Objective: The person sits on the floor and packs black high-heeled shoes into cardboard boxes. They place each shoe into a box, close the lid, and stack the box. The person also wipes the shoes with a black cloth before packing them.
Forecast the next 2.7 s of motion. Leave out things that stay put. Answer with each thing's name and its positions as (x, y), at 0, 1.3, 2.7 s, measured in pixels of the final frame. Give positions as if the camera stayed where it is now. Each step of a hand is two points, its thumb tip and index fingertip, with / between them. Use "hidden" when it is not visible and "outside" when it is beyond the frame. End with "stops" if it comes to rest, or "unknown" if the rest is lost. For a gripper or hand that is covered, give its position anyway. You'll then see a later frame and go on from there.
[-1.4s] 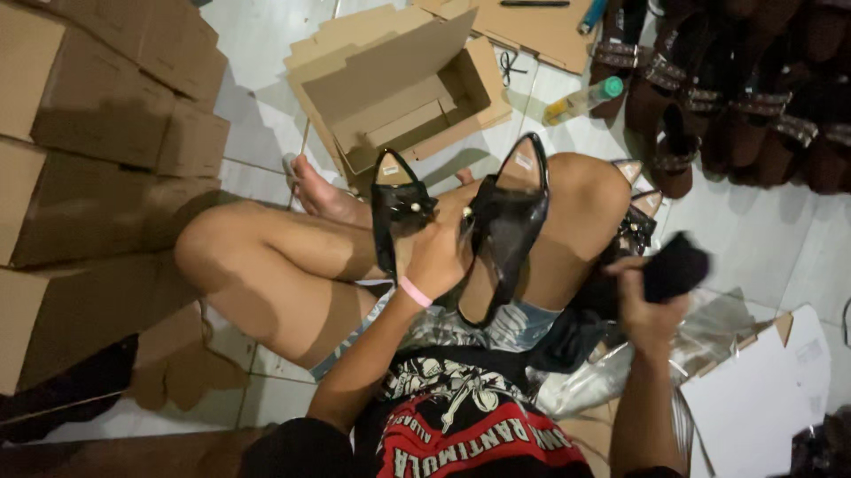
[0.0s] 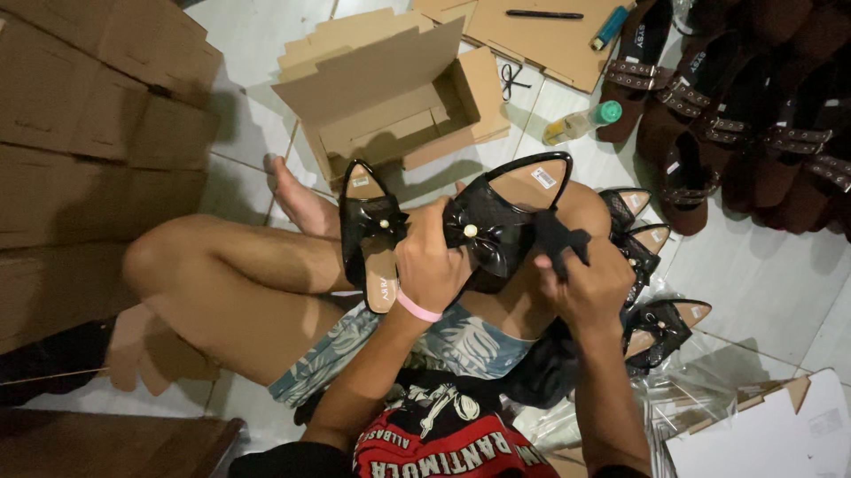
black pointed shoe with pearl bow: (497, 223) (519, 241) (531, 227)
black wiping cloth: (561, 240) (553, 267) (539, 271)
left hand: (455, 236)/(448, 197) (468, 245)/(490, 205) (487, 252)/(495, 219)
right hand: (524, 261)/(546, 255) (522, 288)/(560, 278) (515, 282)/(537, 283)

